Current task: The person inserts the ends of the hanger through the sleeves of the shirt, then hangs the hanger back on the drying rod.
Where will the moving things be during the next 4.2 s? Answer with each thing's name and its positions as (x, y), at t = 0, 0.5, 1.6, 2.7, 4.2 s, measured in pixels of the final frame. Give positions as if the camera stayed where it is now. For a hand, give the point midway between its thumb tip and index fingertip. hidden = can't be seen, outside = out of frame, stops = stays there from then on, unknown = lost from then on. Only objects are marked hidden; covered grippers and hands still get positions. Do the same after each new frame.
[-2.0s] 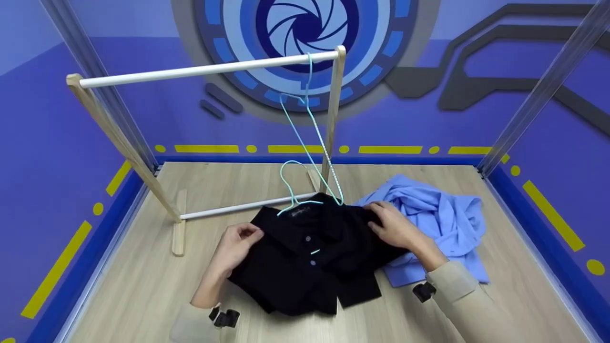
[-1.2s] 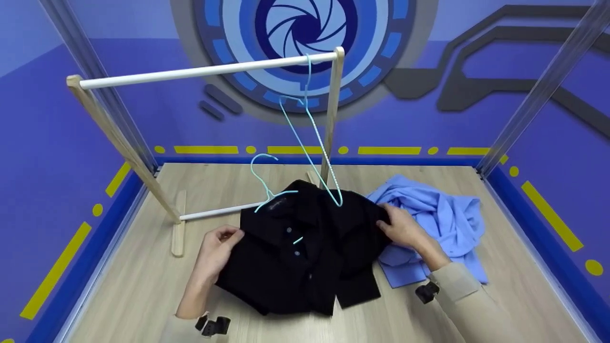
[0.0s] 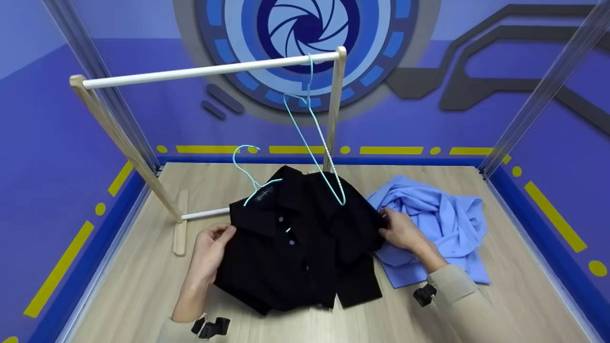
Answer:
black shirt: (295, 241) (290, 239) (278, 223) (271, 205) (262, 190)
turquoise wire hanger: (257, 188) (248, 187) (234, 170) (227, 152) (225, 128)
left hand: (239, 230) (233, 232) (223, 224) (218, 212) (219, 191)
right hand: (383, 227) (383, 228) (361, 238) (355, 261) (343, 276)

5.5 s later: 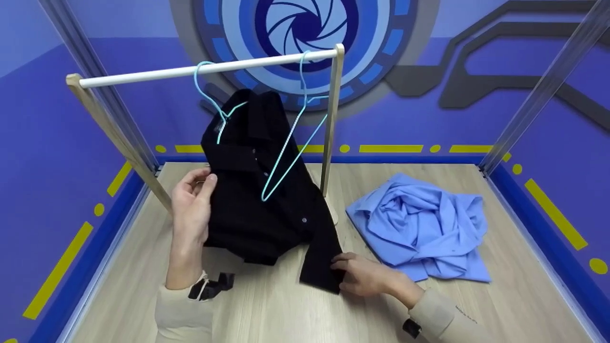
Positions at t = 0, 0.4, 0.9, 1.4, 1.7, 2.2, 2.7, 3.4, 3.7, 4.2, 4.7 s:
black shirt: (257, 186) (253, 187) (251, 188) (251, 188) (249, 188) stops
left hand: (218, 177) (213, 177) (209, 178) (201, 179) (205, 185) (217, 198) (232, 207) (267, 222) (274, 226) (284, 232) (290, 237)
right hand: (340, 278) (339, 279) (336, 278) (332, 276) (328, 274) (324, 269) (319, 266) (324, 263) (335, 252) (356, 226) (390, 202)

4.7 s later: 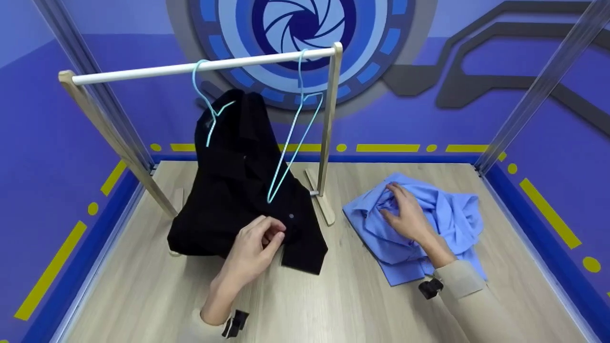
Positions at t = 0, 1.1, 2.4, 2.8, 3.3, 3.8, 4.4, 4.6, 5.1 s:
light blue shirt: (418, 227) (418, 227) (415, 227) (411, 232) (406, 237) (397, 243) (391, 244) (389, 246) (384, 249)
left hand: (287, 236) (292, 242) (295, 245) (300, 249) (313, 257) (322, 258) (324, 251) (325, 247) (328, 238)
right hand: (387, 201) (410, 204) (405, 216) (400, 221) (395, 226) (386, 230) (380, 231) (377, 231) (368, 233)

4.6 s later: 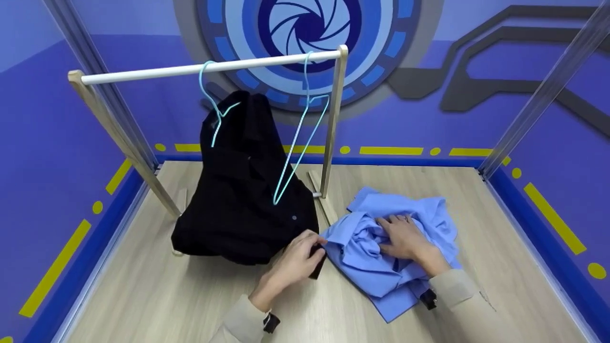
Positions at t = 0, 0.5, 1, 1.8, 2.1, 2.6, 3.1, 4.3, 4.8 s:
light blue shirt: (392, 249) (387, 252) (382, 253) stops
left hand: (328, 249) (331, 240) (330, 234) (334, 228) (337, 231) (341, 235) (342, 236) (339, 227) (336, 222)
right hand: (380, 234) (371, 235) (362, 235) (361, 237) (360, 237) (371, 224) (403, 209) (409, 223) (404, 222)

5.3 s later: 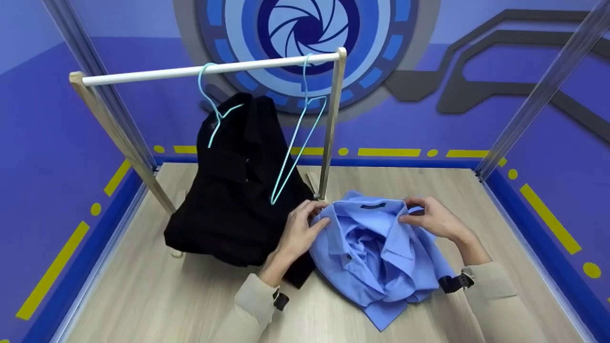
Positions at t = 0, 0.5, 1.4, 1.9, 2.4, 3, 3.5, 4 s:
light blue shirt: (376, 253) (377, 250) (382, 245) (386, 241) (389, 239) (385, 233) (377, 234) (377, 238)
left hand: (332, 216) (334, 212) (321, 218) (319, 235) (323, 236) (310, 208) (298, 203) (306, 209)
right hand: (399, 217) (403, 211) (421, 197) (434, 190) (448, 183) (444, 183) (434, 188) (427, 191)

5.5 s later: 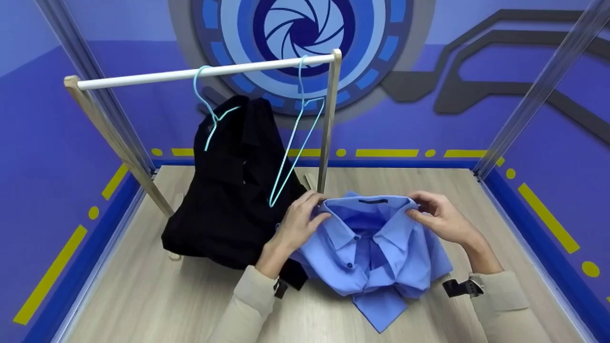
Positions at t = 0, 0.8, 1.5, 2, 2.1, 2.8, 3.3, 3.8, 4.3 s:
left hand: (334, 210) (325, 209) (317, 204) (314, 204) (314, 204) (317, 207) (319, 208) stops
right hand: (406, 210) (409, 226) (430, 251) (436, 225) (439, 219) (454, 203) (432, 208) (399, 211) (387, 216)

